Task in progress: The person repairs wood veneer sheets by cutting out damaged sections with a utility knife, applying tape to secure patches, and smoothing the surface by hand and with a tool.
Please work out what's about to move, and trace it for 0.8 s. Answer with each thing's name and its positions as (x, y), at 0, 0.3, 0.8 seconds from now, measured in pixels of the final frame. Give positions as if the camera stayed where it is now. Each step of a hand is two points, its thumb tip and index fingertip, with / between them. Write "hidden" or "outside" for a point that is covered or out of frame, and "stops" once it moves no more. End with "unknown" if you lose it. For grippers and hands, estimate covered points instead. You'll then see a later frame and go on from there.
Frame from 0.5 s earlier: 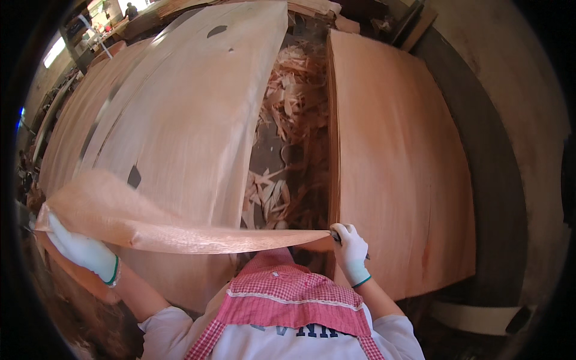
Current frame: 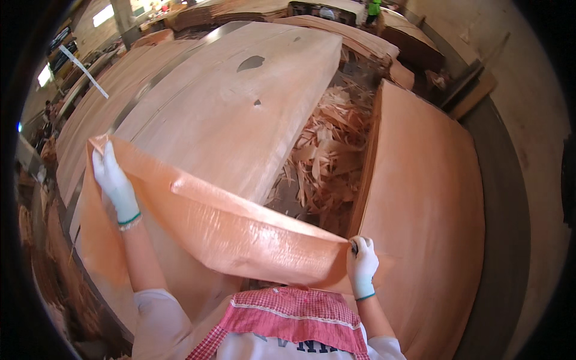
thin wood veneer sheet: (220, 225) (254, 130) (246, 49)
utility knife: (354, 247) (347, 129) (294, 16)
left hand: (107, 144)/(108, 138) (133, 95)/(132, 95) (139, 76)/(135, 81)
right hand: (352, 245)/(354, 240) (346, 130)/(347, 126) (293, 19)/(293, 16)

